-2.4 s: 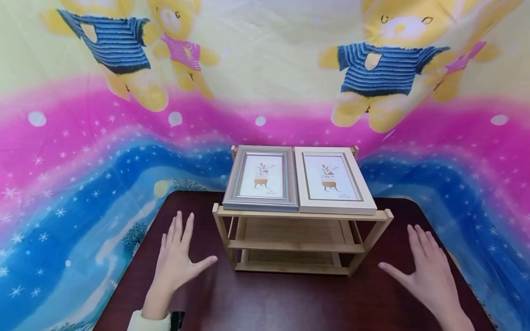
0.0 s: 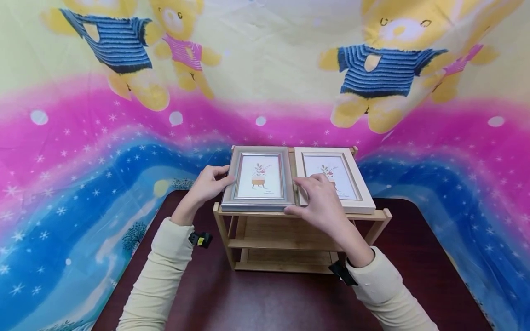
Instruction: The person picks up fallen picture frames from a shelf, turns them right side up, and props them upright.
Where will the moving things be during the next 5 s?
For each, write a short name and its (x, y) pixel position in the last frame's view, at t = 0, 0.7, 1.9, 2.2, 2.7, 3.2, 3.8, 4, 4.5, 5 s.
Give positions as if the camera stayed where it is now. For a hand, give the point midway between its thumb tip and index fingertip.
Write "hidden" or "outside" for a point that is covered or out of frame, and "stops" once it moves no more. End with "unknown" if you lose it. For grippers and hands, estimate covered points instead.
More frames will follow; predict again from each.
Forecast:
silver-gray picture frame: (258, 177) (261, 166) (265, 154) (265, 151) (264, 149) (263, 148) (261, 150) (262, 149) stops
left hand: (236, 171) (235, 161) (235, 153) (233, 151) (230, 151) (229, 154) (230, 159) (232, 161) (243, 167) (244, 166)
right hand: (291, 195) (292, 189) (300, 169) (300, 165) (299, 158) (299, 144) (296, 110) (291, 109) (285, 101) (283, 100)

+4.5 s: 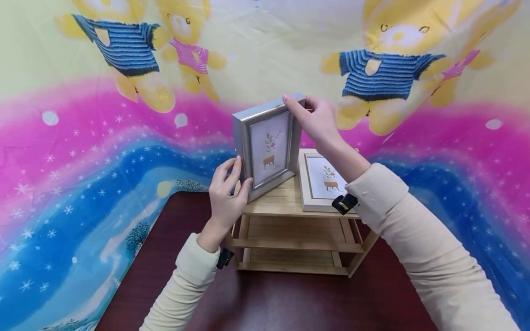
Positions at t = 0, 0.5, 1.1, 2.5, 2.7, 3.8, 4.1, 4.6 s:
left hand: (248, 166) (250, 165) (257, 168) (265, 167) (267, 167) (265, 173) (266, 171) (261, 173)
right hand: (289, 103) (287, 102) (287, 102) (280, 86) (281, 95) (274, 125) stops

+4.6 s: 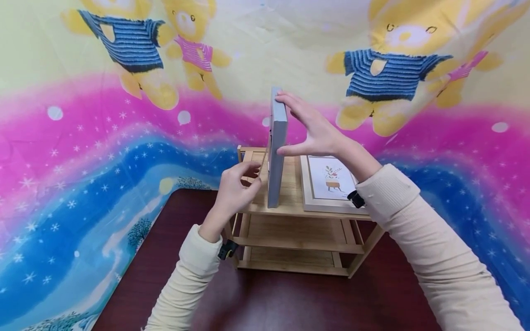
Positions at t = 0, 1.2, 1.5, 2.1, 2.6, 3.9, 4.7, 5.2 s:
right hand: (279, 124) (264, 127) (264, 128) (263, 127) (262, 127) (259, 119) (267, 100) (274, 107)

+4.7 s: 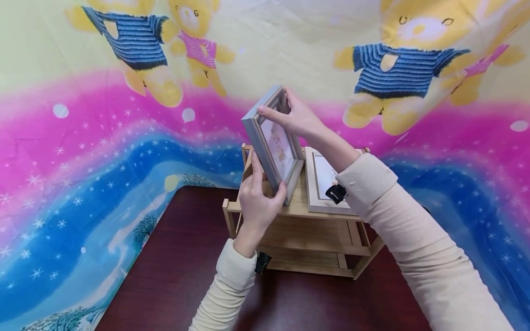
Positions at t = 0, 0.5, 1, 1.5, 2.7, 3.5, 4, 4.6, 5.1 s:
silver-gray picture frame: (275, 147) (272, 146) (270, 146) (266, 146) (262, 147) stops
left hand: (271, 167) (262, 165) (256, 163) (243, 160) (234, 156) (232, 154) (225, 156) (268, 185) (323, 204)
right hand: (272, 97) (278, 105) (283, 107) (290, 112) (294, 118) (301, 125) (314, 125) (369, 160) (379, 162)

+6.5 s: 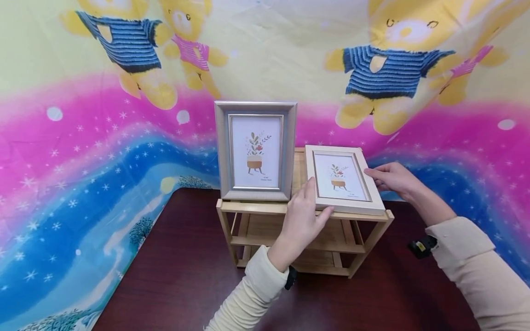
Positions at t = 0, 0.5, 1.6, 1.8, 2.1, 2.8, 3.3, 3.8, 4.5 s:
cream picture frame: (340, 177) (344, 170) (350, 156) (352, 154) (354, 152) (360, 155) stops
left hand: (326, 192) (331, 193) (326, 184) (325, 183) (325, 181) (321, 173) (324, 178) (325, 180) (336, 186)
right hand: (369, 171) (378, 163) (387, 151) (388, 149) (390, 147) (396, 152) (397, 143) (404, 116) (389, 109)

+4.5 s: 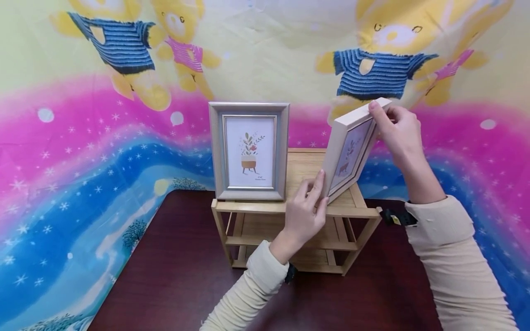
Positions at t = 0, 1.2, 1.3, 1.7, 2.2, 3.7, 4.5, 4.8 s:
cream picture frame: (353, 154) (353, 153) (353, 153) (353, 153) (351, 153) (341, 154) stops
left hand: (328, 184) (336, 176) (337, 176) (338, 176) (331, 174) (317, 175) (316, 178) (329, 180)
right hand: (378, 110) (369, 105) (368, 104) (367, 106) (364, 105) (346, 128) (343, 135) (345, 136)

